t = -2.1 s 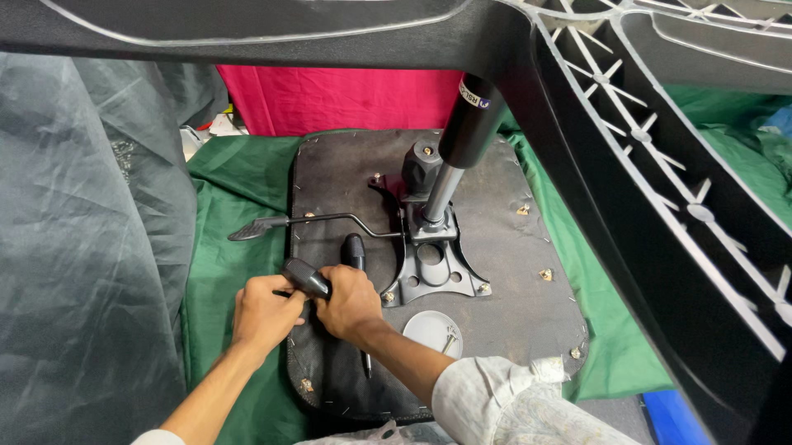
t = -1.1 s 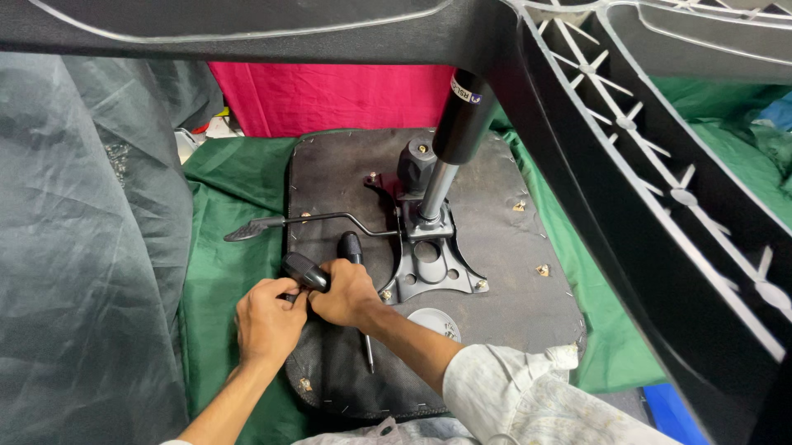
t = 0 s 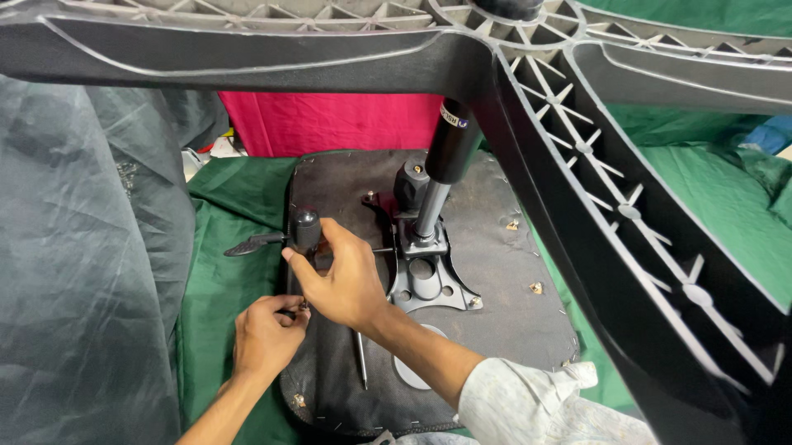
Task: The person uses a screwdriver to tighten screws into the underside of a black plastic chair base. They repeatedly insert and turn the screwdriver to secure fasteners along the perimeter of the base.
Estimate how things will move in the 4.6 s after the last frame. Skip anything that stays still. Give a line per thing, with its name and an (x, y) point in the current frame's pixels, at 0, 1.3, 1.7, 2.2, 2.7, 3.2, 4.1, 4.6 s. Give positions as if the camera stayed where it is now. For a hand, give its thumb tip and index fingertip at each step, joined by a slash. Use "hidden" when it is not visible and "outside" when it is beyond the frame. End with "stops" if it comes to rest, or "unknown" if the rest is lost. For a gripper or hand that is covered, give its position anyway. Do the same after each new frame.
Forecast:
black-handled screwdriver: (306, 241) (297, 245) (275, 258) (277, 274) (268, 253) (278, 246) (291, 266) (296, 276)
left hand: (306, 313)/(298, 303) (301, 307)/(294, 298) (301, 313)/(295, 309) (300, 313)/(291, 298) (295, 307)/(286, 307) (300, 303)/(285, 313) (296, 313)/(294, 304) (295, 314)/(295, 304)
right hand: (290, 253)/(307, 246) (276, 256)/(301, 232) (265, 278)/(281, 247) (271, 294)/(271, 266) (261, 275)/(284, 254) (276, 277)/(285, 263) (299, 299)/(307, 287) (288, 309)/(307, 305)

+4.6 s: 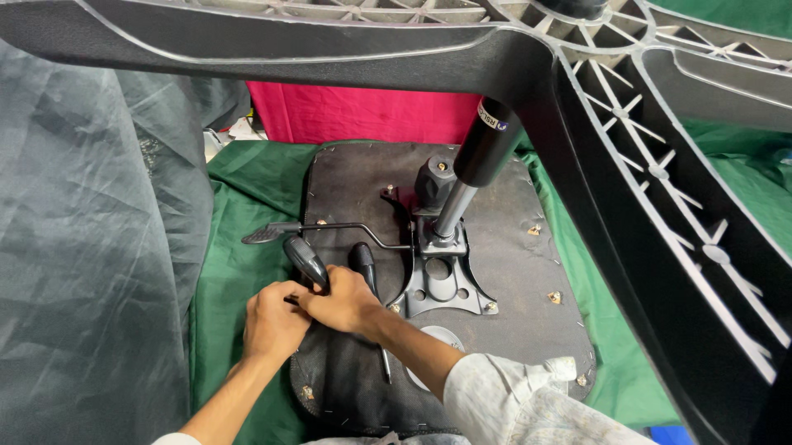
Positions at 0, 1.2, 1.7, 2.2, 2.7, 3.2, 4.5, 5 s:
black-handled screwdriver: (311, 266) (315, 260) (326, 248) (345, 205) (310, 238) (301, 243) (284, 240) (330, 253)
left hand: (308, 304)/(308, 294) (320, 292)/(309, 295) (318, 295)/(310, 287) (314, 307)/(304, 292) (312, 300)/(301, 285) (313, 301)/(305, 292) (316, 300)/(296, 310) (314, 298)/(312, 292)
right hand: (302, 299)/(320, 295) (320, 291)/(324, 281) (326, 284)/(329, 274) (322, 219)/(329, 231) (289, 257)/(308, 251) (276, 267)/(299, 259) (284, 269)/(289, 238) (324, 269)/(341, 259)

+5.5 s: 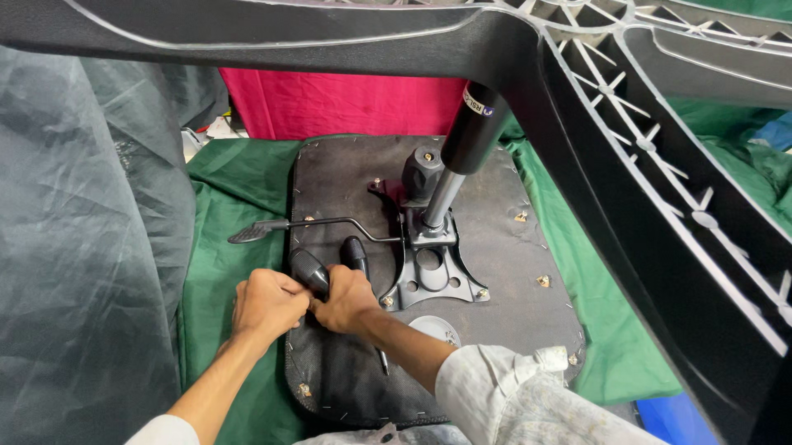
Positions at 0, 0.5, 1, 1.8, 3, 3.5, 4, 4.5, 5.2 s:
black-handled screwdriver: (313, 276) (324, 251) (335, 278) (344, 357) (331, 362) (295, 383) (290, 379) (292, 400) (301, 359)
left hand: (304, 292)/(307, 293) (302, 286)/(296, 294) (316, 390)/(318, 346) (316, 394)/(306, 381) (311, 398)/(297, 369) (306, 396)/(308, 380) (310, 402)/(310, 388) (311, 398)/(302, 388) (312, 407)/(300, 398)
right hand: (309, 301)/(326, 279) (311, 275)/(318, 264) (311, 297)/(317, 273) (322, 378)/(324, 361) (315, 390)/(314, 362) (289, 414)/(292, 381) (283, 419)/(274, 368) (274, 425)/(279, 402) (295, 412)/(280, 367)

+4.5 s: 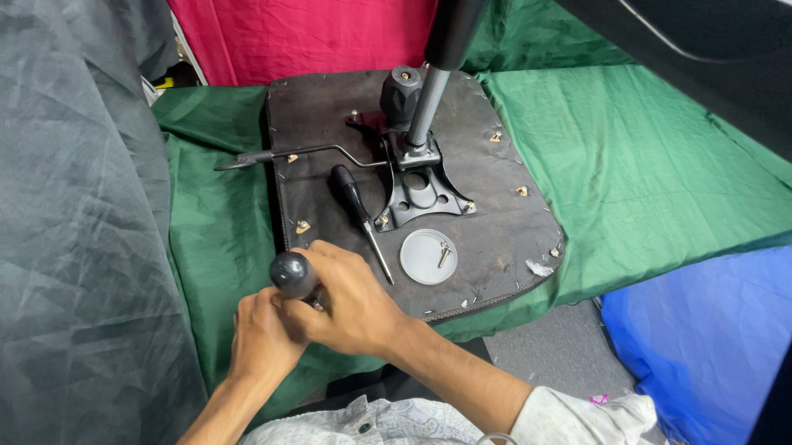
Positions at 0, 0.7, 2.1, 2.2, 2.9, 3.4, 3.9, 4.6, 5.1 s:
black-handled screwdriver: (297, 279) (297, 253) (289, 253) (285, 262) (401, 172) (406, 160) (401, 150) (395, 153) (394, 147)
left hand: (307, 311)/(297, 303) (310, 318)/(297, 313) (302, 322)/(299, 313) (291, 321)/(297, 310) (307, 278)/(300, 262) (364, 230)/(355, 206) (376, 228)/(370, 222) stops
right hand: (284, 303)/(285, 281) (300, 299)/(277, 265) (289, 295)/(293, 248) (286, 303)/(279, 261) (374, 186)/(380, 173) (383, 172)/(395, 150) (379, 167)/(401, 154) (377, 173)/(382, 150) (379, 169)/(386, 156)

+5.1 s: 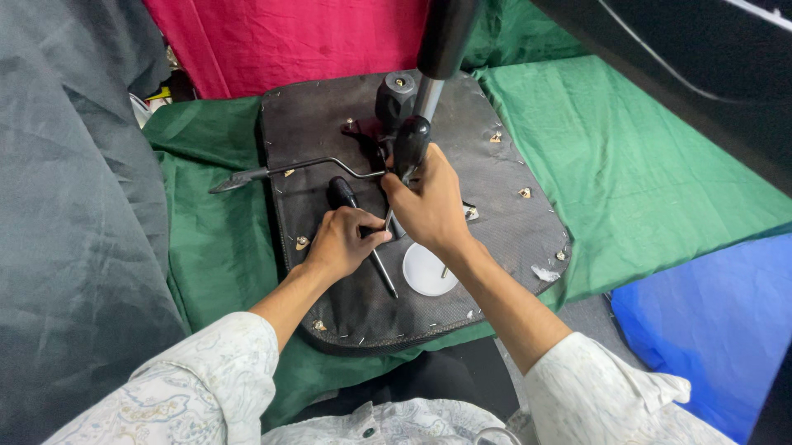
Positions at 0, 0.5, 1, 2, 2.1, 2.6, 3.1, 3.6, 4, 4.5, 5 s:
black-handled screwdriver: (407, 156) (391, 159) (393, 162) (388, 162) (383, 155) (403, 154) (407, 151) (386, 164) (400, 147) (429, 140) (413, 147)
right hand: (392, 179)/(398, 165) (378, 182)/(391, 154) (371, 182)/(395, 169) (367, 185)/(387, 166) (373, 188)/(392, 157) (380, 180)/(393, 161) (390, 183)/(402, 149) (385, 193)/(393, 169) (391, 178)/(391, 150) (414, 160)/(415, 140) (399, 171)/(393, 167)

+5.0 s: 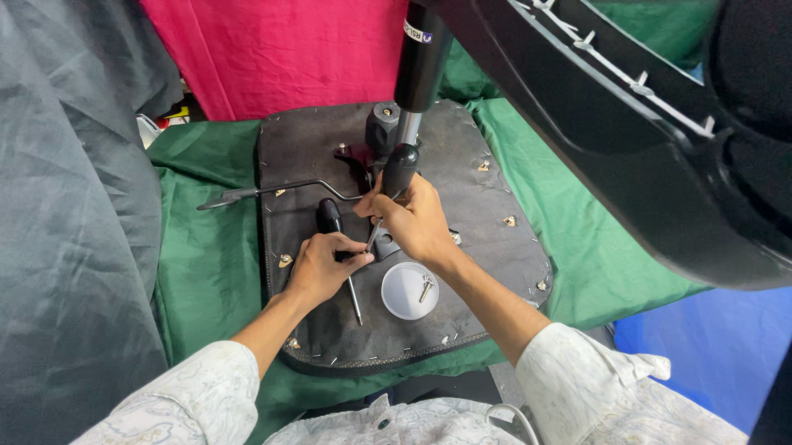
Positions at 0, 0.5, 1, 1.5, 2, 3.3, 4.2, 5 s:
black-handled screwdriver: (394, 180) (395, 181) (381, 184) (370, 180) (374, 190) (315, 255) (284, 308) (246, 311)
left hand: (371, 257)/(365, 248) (372, 257)/(368, 248) (369, 256)/(364, 249) (369, 258)/(362, 249) (370, 257)/(362, 249) (290, 343)/(293, 324) (299, 348)/(303, 321) (289, 343)/(297, 306)
right hand: (378, 203)/(373, 199) (376, 200)/(377, 192) (361, 204)/(371, 195) (353, 209)/(365, 167) (353, 207)/(370, 194) (294, 284)/(300, 256) (250, 340)/(283, 303) (264, 343)/(246, 306)

